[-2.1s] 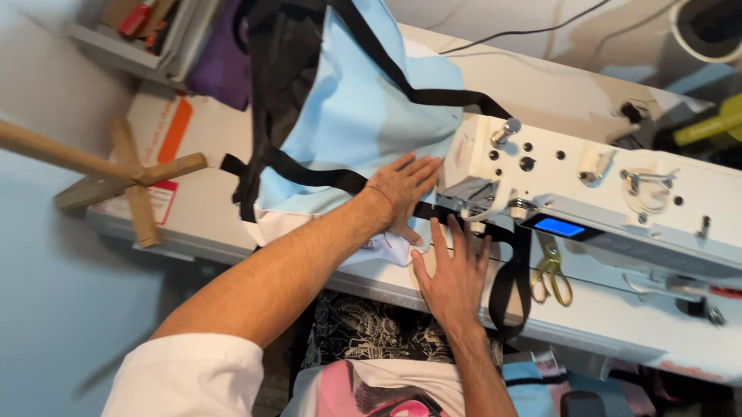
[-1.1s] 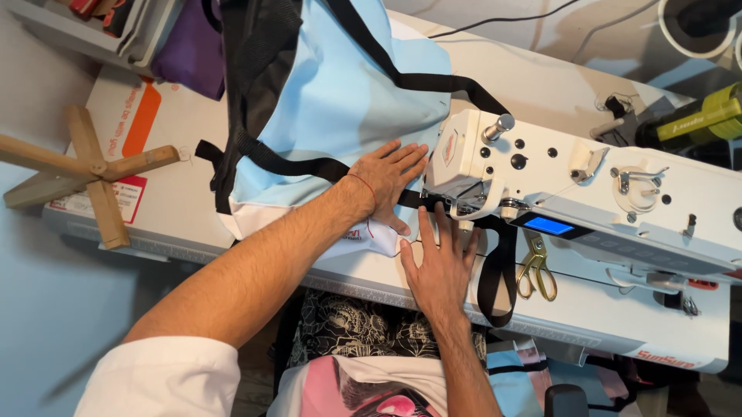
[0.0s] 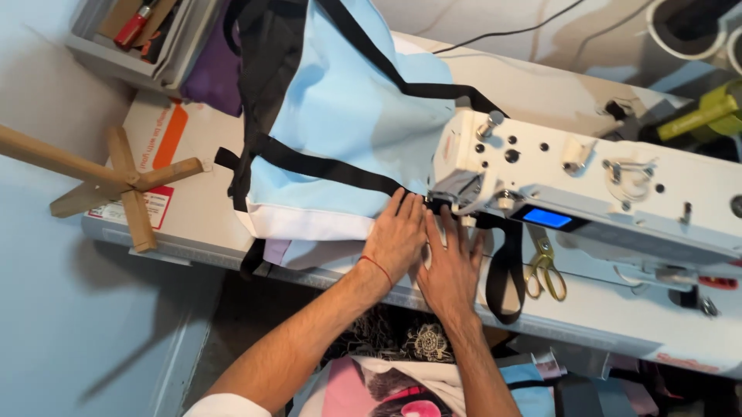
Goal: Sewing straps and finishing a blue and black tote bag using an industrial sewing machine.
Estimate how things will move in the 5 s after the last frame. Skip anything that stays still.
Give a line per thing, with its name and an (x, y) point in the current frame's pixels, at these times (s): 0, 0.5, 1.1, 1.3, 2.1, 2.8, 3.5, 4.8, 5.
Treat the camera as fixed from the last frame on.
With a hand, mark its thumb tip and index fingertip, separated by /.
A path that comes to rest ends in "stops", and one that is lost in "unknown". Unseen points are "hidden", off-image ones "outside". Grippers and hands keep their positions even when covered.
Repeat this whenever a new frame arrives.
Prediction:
left hand: (416, 237)/(421, 204) (421, 233)/(423, 203) (425, 223)/(423, 200) (429, 223)/(427, 200) (427, 227)/(424, 201) (427, 226)/(423, 200) (427, 229)/(423, 201) (426, 221)/(420, 197) (426, 220)/(420, 192)
right hand: (423, 253)/(431, 214) (420, 248)/(436, 214) (421, 246)/(436, 211) (422, 245)/(439, 210) (596, 289)/(621, 277) (585, 297)/(600, 282) (585, 298)/(622, 279) (436, 236)/(437, 225) (430, 215)/(434, 207)

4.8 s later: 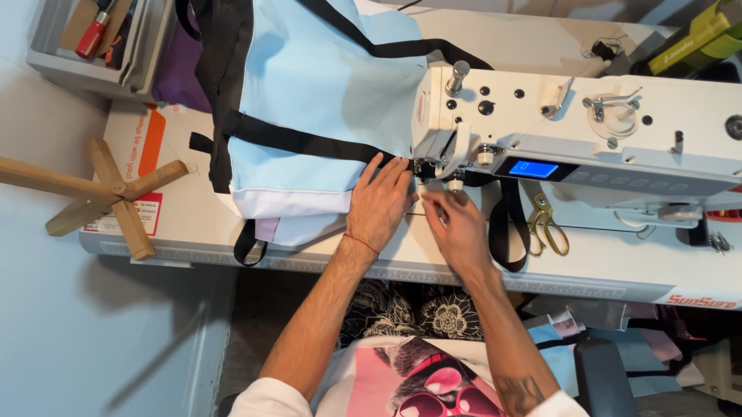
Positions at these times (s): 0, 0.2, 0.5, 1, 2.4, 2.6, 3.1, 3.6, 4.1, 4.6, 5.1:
light blue and black tote bag: (315, 110) (314, 111) (315, 113) (316, 111) (299, 80) (297, 78) (287, 77) (305, 98) stops
sewing machine reverse lever: (649, 221) (649, 221) (649, 221) (649, 221) (649, 221) (649, 221) (649, 221) (649, 221) (638, 217) (630, 223) (630, 214)
left hand: (413, 194)/(403, 171) (412, 193)/(403, 165) (407, 190)/(405, 165) (405, 192)/(403, 169) (402, 199)/(407, 173) (402, 200)/(408, 173) (399, 198)/(404, 173) (406, 196)/(403, 167) (407, 193)/(401, 166) stops
right hand: (424, 207)/(424, 196) (417, 187)/(419, 179) (413, 182)/(419, 177) (417, 187)/(427, 185) (707, 252)/(715, 255) (709, 250)/(716, 253) (739, 274)/outside (557, 241)/(569, 231) (568, 237)/(603, 215) (568, 243)/(599, 219) (559, 239)/(592, 214)

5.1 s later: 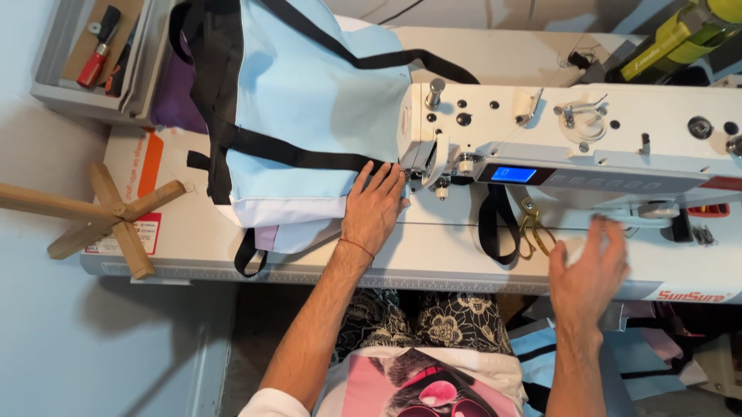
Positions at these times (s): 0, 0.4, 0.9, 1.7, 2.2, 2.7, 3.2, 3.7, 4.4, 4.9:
sewing machine reverse lever: (628, 220) (629, 223) (612, 228) (614, 222) (634, 217) (632, 220) (639, 221) (615, 226) stops

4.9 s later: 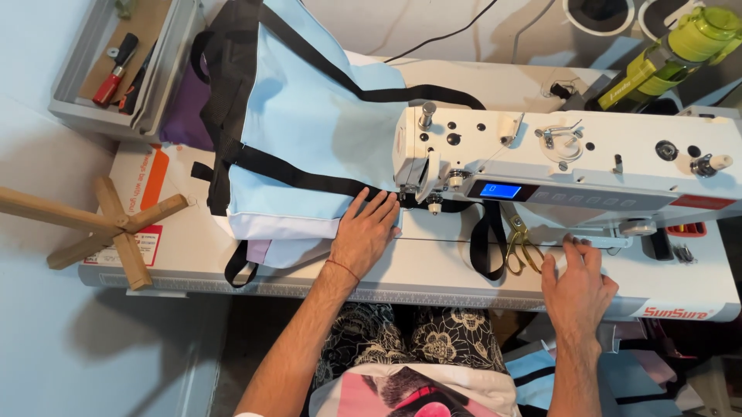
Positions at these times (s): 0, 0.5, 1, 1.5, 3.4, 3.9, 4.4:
sewing machine reverse lever: (599, 241) (599, 242) (617, 240) stops
left hand: (399, 230)/(394, 203) (399, 233)/(395, 207) (398, 233)/(394, 206) (399, 230)/(393, 203) (393, 221)/(400, 204) (395, 223)/(401, 205) (321, 252)/(321, 235)
right hand: (547, 259)/(565, 243) (546, 260)/(569, 239) (550, 278)/(587, 253) (554, 285)/(587, 262) (664, 286)/(674, 268) unknown

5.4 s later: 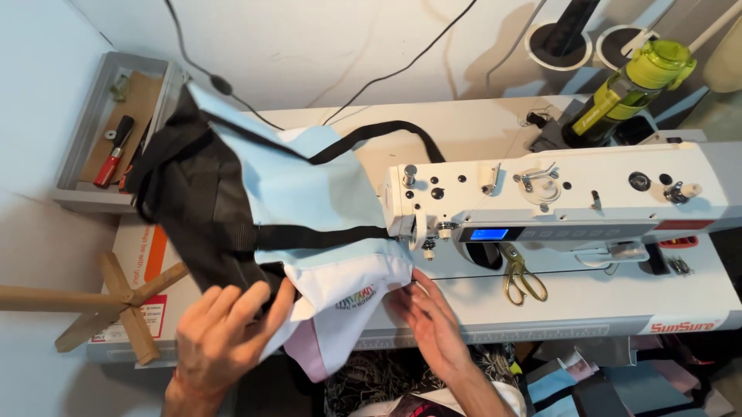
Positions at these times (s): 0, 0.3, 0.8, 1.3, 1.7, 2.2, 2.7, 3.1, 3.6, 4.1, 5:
light blue and black tote bag: (284, 220) (285, 277) (345, 344) (356, 334) (354, 333) (353, 336) (351, 331) (350, 329) (348, 331) (348, 335) (347, 327)
left hand: (260, 303)/(287, 283) (325, 349)/(338, 335) outside (395, 271)/(398, 254) (398, 284)/(399, 255) (399, 284)/(400, 258) (400, 287)/(396, 257) (399, 284)/(396, 254) (399, 284)/(397, 254) (396, 280)/(394, 256) (397, 271)/(395, 254)
right hand: (419, 297)/(413, 272) (433, 279)/(433, 251) (441, 259)/(442, 241) (469, 268)/(429, 258) (452, 277)/(451, 255) (429, 272)/(425, 265) (423, 286)/(413, 272) (425, 281)/(409, 264) (421, 278)/(409, 269) (423, 287)/(405, 278) (409, 308)/(407, 275)

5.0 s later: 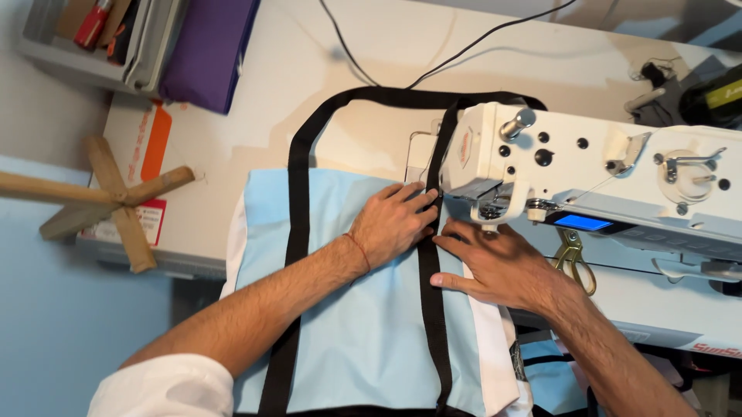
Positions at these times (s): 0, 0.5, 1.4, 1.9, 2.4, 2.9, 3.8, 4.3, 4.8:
light blue and black tote bag: (365, 292) (362, 290) (355, 288) (363, 287) (362, 297) (364, 295) (403, 277) (408, 282) (388, 271)
left hand: (427, 232)/(429, 211) (257, 186)/(250, 173) (295, 241)/(284, 229) (290, 237)/(294, 229) (417, 237)/(419, 224) (419, 233)/(418, 221) (401, 227)/(402, 210) (399, 230)/(404, 214) (411, 230)/(414, 215)
right hand: (437, 281)/(439, 240) (435, 282)/(437, 241) (432, 290)/(433, 241) (431, 292)/(436, 241) (435, 289)/(439, 244) (425, 291)/(438, 246) (428, 277)/(423, 263) (428, 287)/(430, 281) (427, 267)/(418, 253)

